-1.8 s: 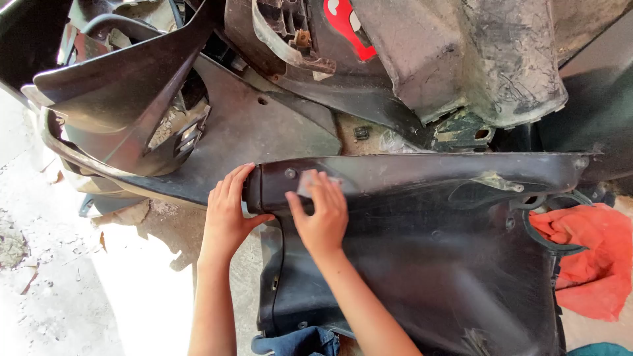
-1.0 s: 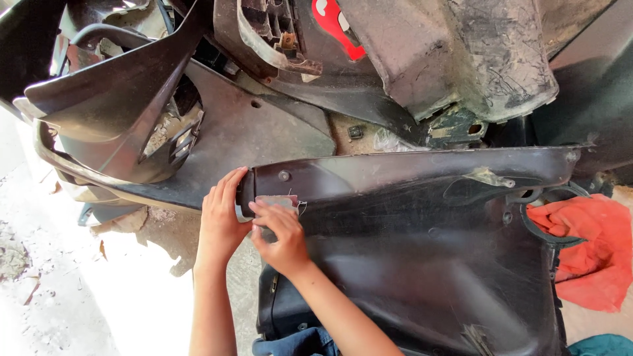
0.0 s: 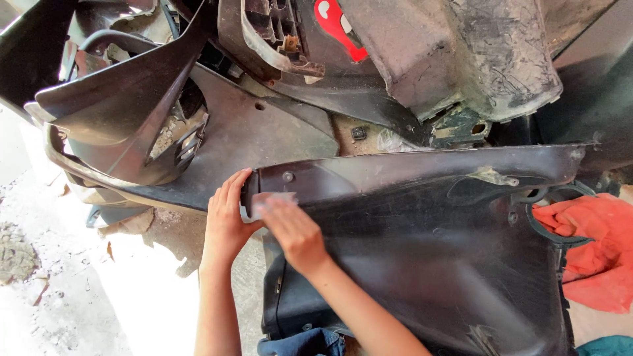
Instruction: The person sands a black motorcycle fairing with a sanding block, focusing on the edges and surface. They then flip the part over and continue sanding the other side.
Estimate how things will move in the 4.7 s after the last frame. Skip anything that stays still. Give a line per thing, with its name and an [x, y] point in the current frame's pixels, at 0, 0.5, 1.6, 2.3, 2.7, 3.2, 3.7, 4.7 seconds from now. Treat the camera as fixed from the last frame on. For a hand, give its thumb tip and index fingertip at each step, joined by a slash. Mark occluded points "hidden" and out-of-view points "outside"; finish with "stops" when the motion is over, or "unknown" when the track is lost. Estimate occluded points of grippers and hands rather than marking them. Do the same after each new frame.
small gray sanding block: [274, 205] [282, 205] [277, 209] [337, 199] [351, 196] [353, 195] [358, 194] [384, 181]
left hand: [264, 220]/[247, 169] [268, 219]/[246, 169] [265, 226]/[245, 170] [290, 200]/[278, 169] [297, 202]/[290, 171] stops
right hand: [277, 222]/[260, 205] [284, 225]/[269, 205] [255, 224]/[270, 215] [318, 217]/[321, 202] [332, 211]/[336, 197] [332, 212]/[333, 196] [338, 213]/[338, 198] [356, 200]/[362, 190]

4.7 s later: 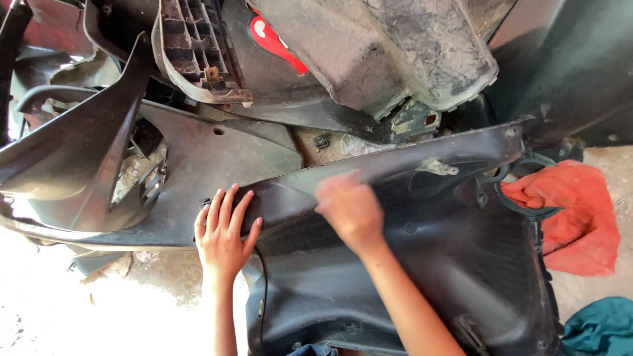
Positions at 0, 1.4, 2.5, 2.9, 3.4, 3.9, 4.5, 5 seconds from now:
black motorcycle fairing panel: [395, 244] [394, 246] [392, 249] [393, 248] [393, 248] [392, 248] [393, 250] [376, 220]
small gray sanding block: [341, 182] [366, 185] [366, 178] [396, 174] [389, 177] [384, 177] [335, 187] [339, 155]
left hand: [257, 217]/[247, 192] [258, 216]/[248, 191] [258, 215]/[248, 190] [256, 214]/[246, 190] [255, 214]/[246, 191] [256, 214]/[246, 191] [255, 213]/[245, 188] [248, 204]/[237, 151]
right hand: [318, 206]/[321, 196] [341, 201]/[344, 195] [335, 194]/[342, 184] [365, 185]/[375, 178] [361, 188]/[368, 181] [356, 187]/[362, 185] [314, 207]/[321, 194] [352, 158]/[346, 150]

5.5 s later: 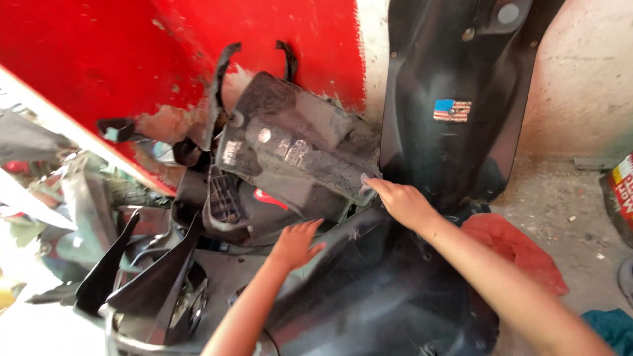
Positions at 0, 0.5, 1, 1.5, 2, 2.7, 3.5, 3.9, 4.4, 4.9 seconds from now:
small gray sanding block: [368, 182] [366, 212] [378, 210] [372, 211] [385, 203] [379, 214] [375, 212] [368, 216] [384, 204] [386, 209]
left hand: [323, 247]/[318, 219] [339, 232]/[341, 214] [341, 240]/[331, 215] [337, 242]/[331, 218] stops
right hand: [382, 195]/[366, 179] [365, 225]/[361, 212] [369, 223]/[367, 209] [364, 225]/[366, 214] [369, 220]/[367, 213] [366, 231]/[365, 226] [376, 225]/[368, 210] [371, 228]/[363, 215] [377, 218]/[372, 207] [388, 219]/[386, 208]

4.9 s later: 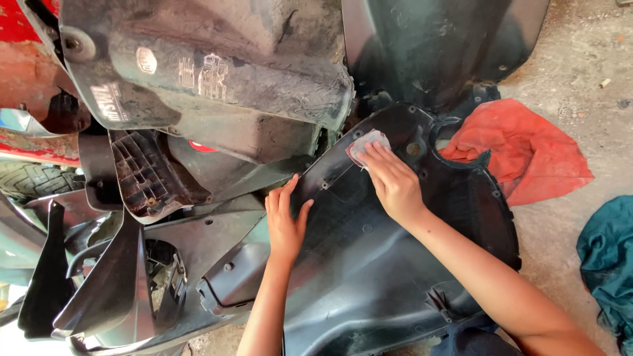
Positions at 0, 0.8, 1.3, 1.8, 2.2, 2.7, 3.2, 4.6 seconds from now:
small gray sanding block: [367, 148] [382, 136] [366, 164] [378, 140] [376, 138] [356, 142] [342, 153] [364, 143]
left hand: [310, 201]/[294, 176] [323, 199]/[301, 171] [317, 202]/[305, 180] [303, 205]/[293, 185] [327, 189]/[320, 155] [321, 184]/[319, 155] stops
right hand: [372, 161]/[366, 148] [377, 148]/[381, 131] [353, 186]/[353, 165] [372, 148]/[369, 138] [365, 146]/[363, 136] [343, 158]/[341, 145] [333, 171]/[331, 157] [355, 155]/[355, 142]

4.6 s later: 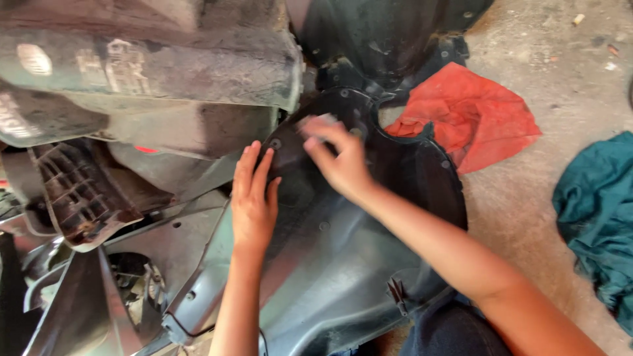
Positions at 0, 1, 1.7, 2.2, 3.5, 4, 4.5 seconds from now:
small gray sanding block: [316, 127] [299, 140] [304, 126] [338, 106] [341, 103] [343, 101] [335, 109]
right hand: [308, 142]/[306, 127] [296, 152]/[296, 147] [302, 137]/[300, 125] [331, 116]/[326, 105] [336, 114]/[333, 101] [345, 111]/[342, 97] [339, 115]/[338, 100]

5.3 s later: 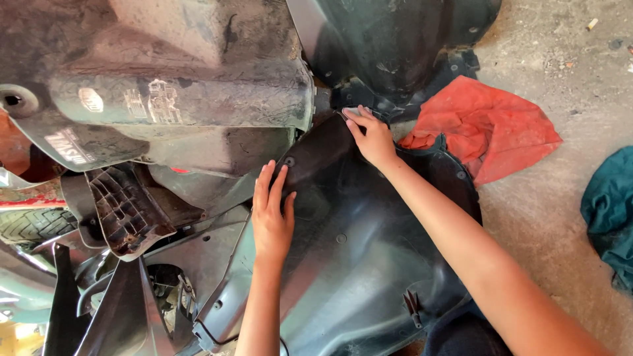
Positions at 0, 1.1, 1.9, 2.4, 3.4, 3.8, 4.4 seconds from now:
small gray sanding block: [355, 115] [322, 137] [306, 149] [300, 157] [314, 153] [323, 151] [341, 140]
right hand: [342, 126]/[337, 114] [313, 152]/[309, 139] [307, 162]/[303, 144] [298, 175]/[289, 159] [309, 171]/[303, 156] [319, 168]/[314, 155] [340, 150]/[337, 137]

